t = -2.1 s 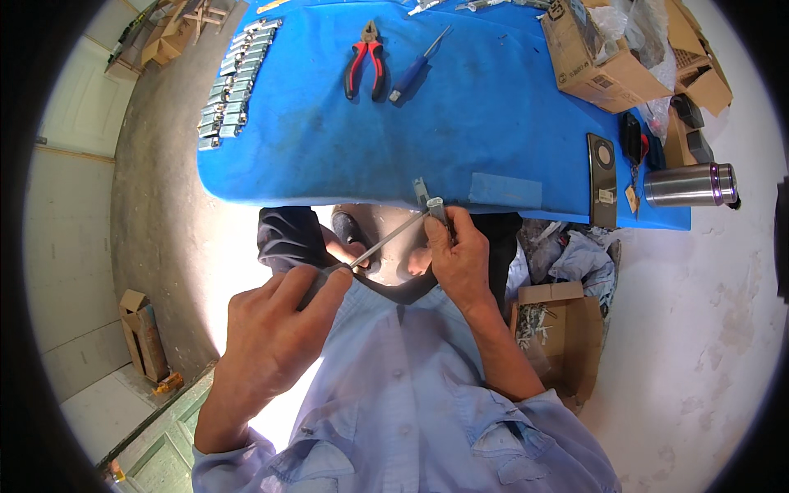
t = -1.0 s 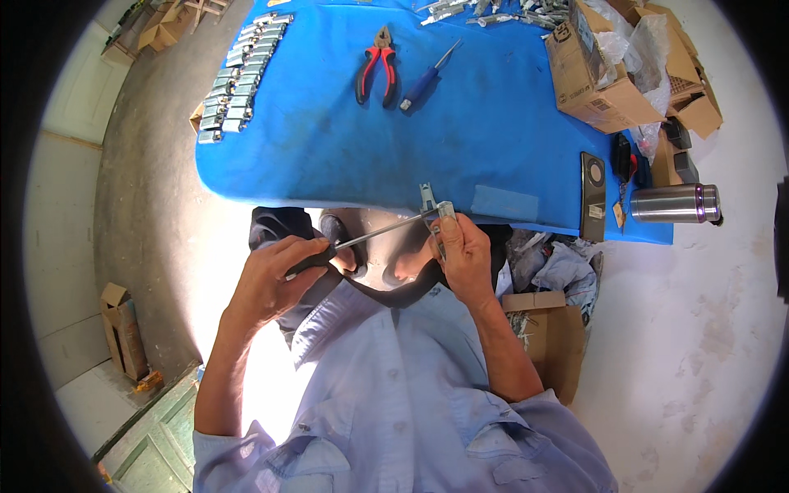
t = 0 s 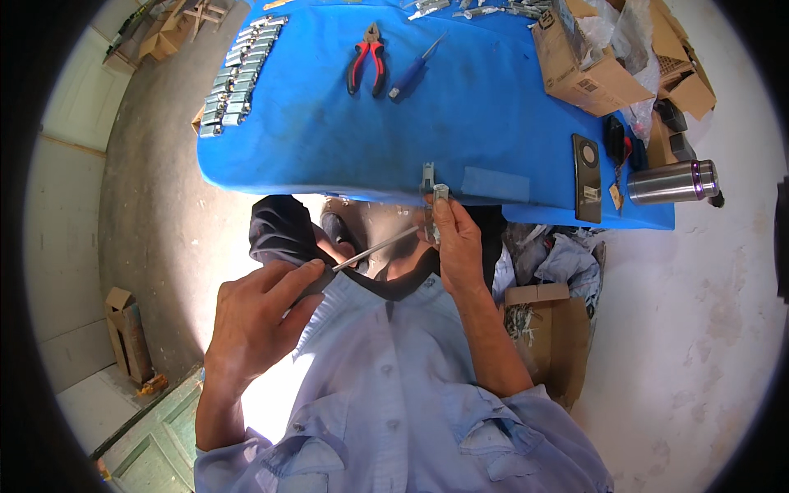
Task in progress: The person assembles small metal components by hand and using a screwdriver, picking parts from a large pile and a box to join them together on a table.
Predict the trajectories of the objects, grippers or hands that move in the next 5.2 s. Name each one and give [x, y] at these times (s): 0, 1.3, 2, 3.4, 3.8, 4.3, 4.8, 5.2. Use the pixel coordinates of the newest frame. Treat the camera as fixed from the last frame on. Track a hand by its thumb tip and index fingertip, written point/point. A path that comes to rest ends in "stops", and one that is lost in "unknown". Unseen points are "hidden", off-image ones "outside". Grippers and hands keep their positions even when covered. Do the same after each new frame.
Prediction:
large screwdriver with dark green handle: [333, 270] [326, 241] [312, 214] [305, 119] stops
long flat metal hinge arm: [428, 197] [428, 197] [442, 200] [395, 194] [381, 203] [408, 226] [406, 230] [379, 218]
short metal hinge housing with prongs: [441, 197] [439, 205] [451, 208] [410, 209] [398, 215] [419, 232] stops
small white and metal hinge insert: hidden [422, 233] [430, 234] [405, 235] [396, 240] stops
left hand: [310, 300]/[315, 268] [306, 266]/[315, 235] [303, 243]/[294, 214] [393, 224]/[392, 232] [383, 235]/[382, 237] [386, 256]/[385, 238] [387, 257]/[384, 249] [378, 243]/[375, 230]
right hand: [442, 202]/[427, 198] [434, 205]/[425, 209] [451, 209]/[435, 207] [402, 245]/[399, 254] [395, 253]/[397, 263] [401, 238]/[411, 230] [402, 241]/[410, 233] [414, 239]/[413, 232]

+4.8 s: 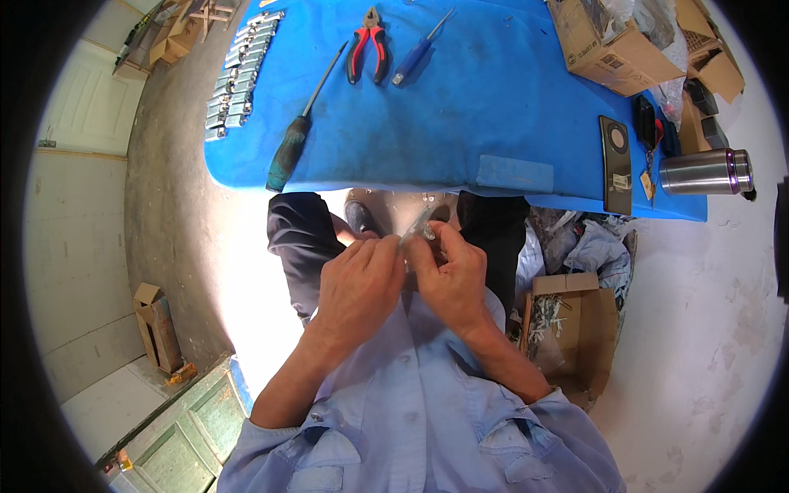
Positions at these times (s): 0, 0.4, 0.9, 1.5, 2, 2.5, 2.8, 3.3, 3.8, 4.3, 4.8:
long flat metal hinge arm: [415, 227] [386, 215] [340, 223] [339, 218] [361, 143] hidden hidden hidden hidden hidden hidden
short metal hinge housing with prongs: [428, 232] [431, 233] [425, 236] [448, 242] [433, 248] [455, 244] [444, 253] [424, 262] [425, 262] [418, 280] [410, 283]
small white and metal hinge insert: [406, 238] [407, 239] [397, 243] [429, 251] [412, 267] [437, 247] [426, 256] [403, 261] [397, 264] [396, 280] [389, 283]
left hand: [396, 256]/[393, 248] [385, 242]/[382, 228] [353, 230]/[357, 222] [344, 220]/[353, 215] [377, 174]/[386, 152] [460, 258]/[469, 226] [421, 270]/[429, 244] [399, 271]/[396, 253] [394, 276]/[384, 261] [387, 284]/[392, 277] [385, 296]/[388, 277]
right hand: [412, 239]/[421, 229] [424, 237]/[425, 228] [444, 227]/[434, 233] [468, 222]/[457, 231] [442, 238]/[436, 235] [466, 233]/[457, 237] [452, 238]/[446, 242] [431, 254]/[424, 254] [421, 272]/[423, 247] [418, 289]/[408, 283] [406, 295]/[408, 281]

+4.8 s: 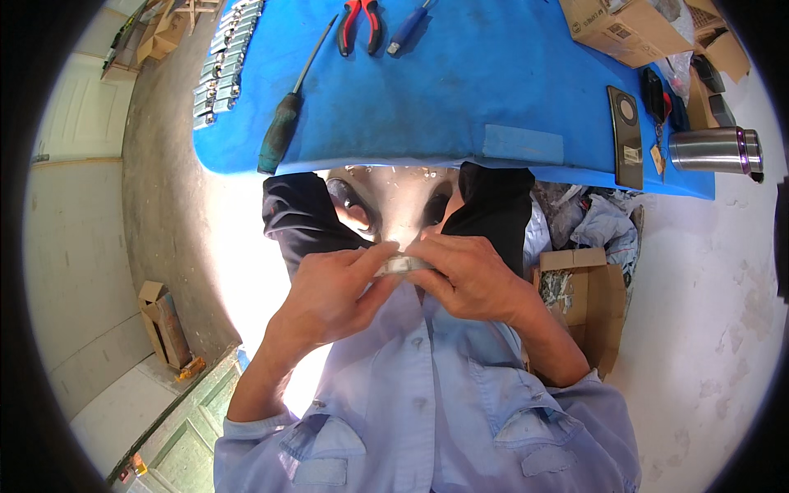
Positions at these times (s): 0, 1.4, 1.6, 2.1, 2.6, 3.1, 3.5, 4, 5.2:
short metal hinge housing with prongs: [415, 264] [401, 248] [400, 252] [396, 238] [404, 243] [406, 248] [399, 281] [409, 290] [409, 249]
small white and metal hinge insert: [393, 265] [388, 248] [387, 253] [380, 239] [386, 245] [387, 250] [384, 284] [385, 293] [373, 261]
left hand: [389, 278]/[391, 258] [388, 258]/[382, 234] [380, 262]/[370, 249] [379, 250]/[361, 251] [388, 255]/[370, 261] [386, 259]/[376, 265] [382, 296]/[383, 271] [384, 305]/[365, 291] [381, 271]/[379, 259]
right hand: [412, 277]/[414, 261] [402, 257]/[405, 255] [401, 262]/[410, 250] [395, 252]/[406, 235] [400, 255]/[413, 241] [401, 258]/[413, 247] [404, 286]/[410, 290] [402, 262]/[408, 309] [418, 230]/[396, 260]

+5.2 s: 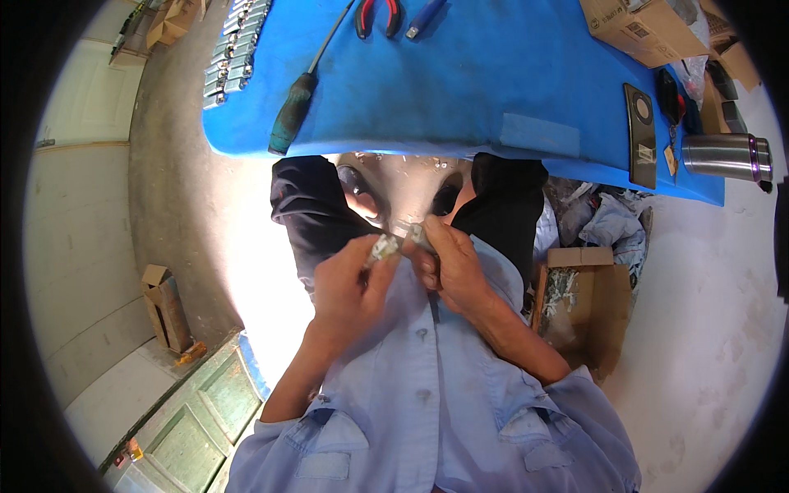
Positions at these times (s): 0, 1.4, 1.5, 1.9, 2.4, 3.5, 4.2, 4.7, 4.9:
short metal hinge housing with prongs: [420, 237] [435, 204] [436, 202] [455, 204] [456, 229] [431, 229] [436, 233] stops
small white and metal hinge insert: [383, 248] [384, 171] [452, 173] hidden hidden hidden hidden hidden hidden
left hand: [391, 258]/[389, 245] [396, 188]/[399, 166] [454, 210]/[463, 179] [467, 209]/[479, 171] [433, 224]/[433, 214] [409, 228]/[412, 229] [398, 227]/[408, 218] [407, 240]/[412, 219] [408, 237]/[412, 219]
right hand: [430, 217]/[406, 247] [449, 215]/[435, 209] [450, 214]/[438, 205] [466, 219]/[452, 207] [454, 237]/[443, 216] [433, 238]/[423, 219] [425, 249]/[427, 218] [426, 244]/[432, 220] [426, 244]/[433, 220]

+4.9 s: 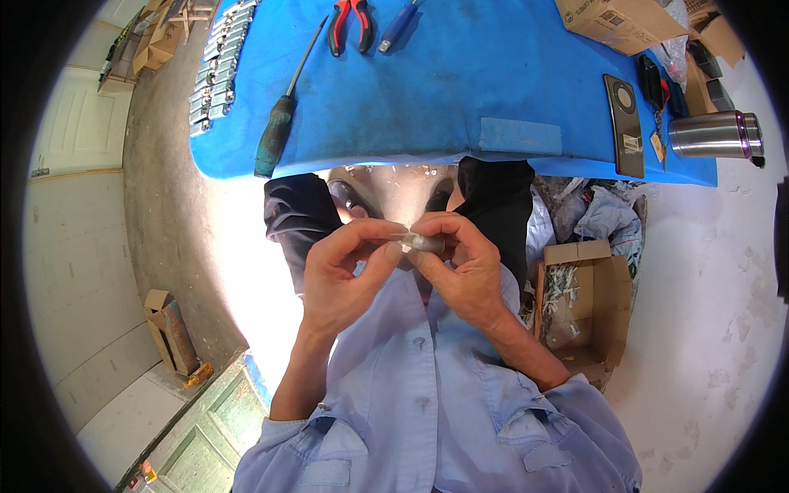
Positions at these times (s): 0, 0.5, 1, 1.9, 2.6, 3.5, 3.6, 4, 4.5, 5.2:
large screwdriver with dark green handle: [287, 95] [287, 95] [287, 95] [287, 95] [290, 104] [282, 102] [281, 103] [284, 102] [378, 44] [513, 7]
short metal hinge housing with prongs: [424, 243] [420, 245] [431, 232] [447, 117] stops
left hand: [396, 249]/[398, 231] [392, 246]/[399, 228] [388, 234]/[391, 221] [286, 160]/[282, 146] [292, 136]/[278, 102] [282, 126]/[269, 105] [282, 124]/[269, 104] [282, 127]/[271, 108] [336, 58]/[333, 45] [361, 27]/[334, 27]
right hand: [414, 254]/[420, 231] [411, 258]/[418, 232] [426, 242]/[431, 221] [454, 132]/[454, 112] [463, 141]/[460, 112] [458, 62]/[452, 51] [441, 31]/[433, 24] [420, 28]/[396, 17] [400, 57]/[364, 10] outside

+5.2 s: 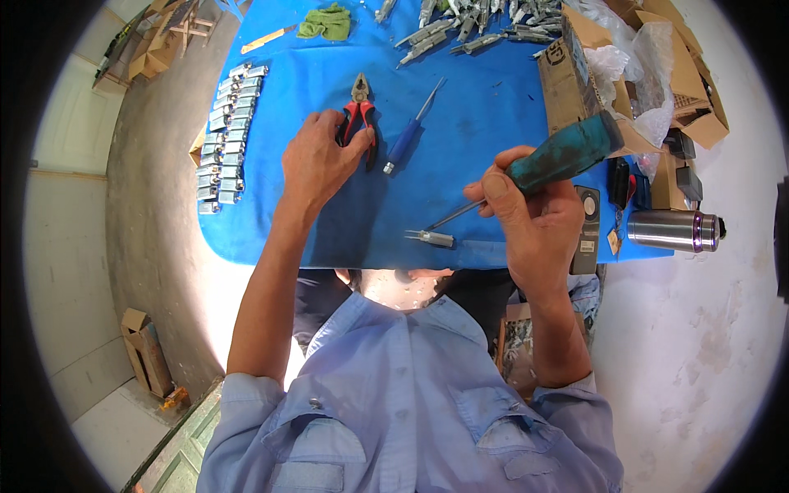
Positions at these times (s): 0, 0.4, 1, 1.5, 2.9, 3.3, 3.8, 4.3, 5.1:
large screwdriver with dark green handle: [508, 187] [496, 182] [485, 186] [478, 198] [491, 184] [474, 193] [468, 202] stops
red and black pliers: [359, 117] [359, 117] [359, 117] [359, 117] [359, 117] [359, 117] [359, 117] [358, 108] [342, 153]
left hand: [366, 132]/[339, 121] [355, 139]/[342, 127] [408, 250]/[408, 239] [409, 247]/[408, 241] [412, 246]/[410, 243] [407, 248]/[410, 246] [409, 247]/[408, 243] [375, 131]/[335, 122] [323, 121]/[318, 120]
right hand: [485, 182]/[501, 158] [471, 179]/[487, 158] [460, 188]/[477, 164] [456, 201]/[465, 180] [469, 161]/[467, 172] [444, 170]/[447, 174] [440, 177]/[448, 179] [439, 174]/[448, 179] [433, 170]/[447, 182]

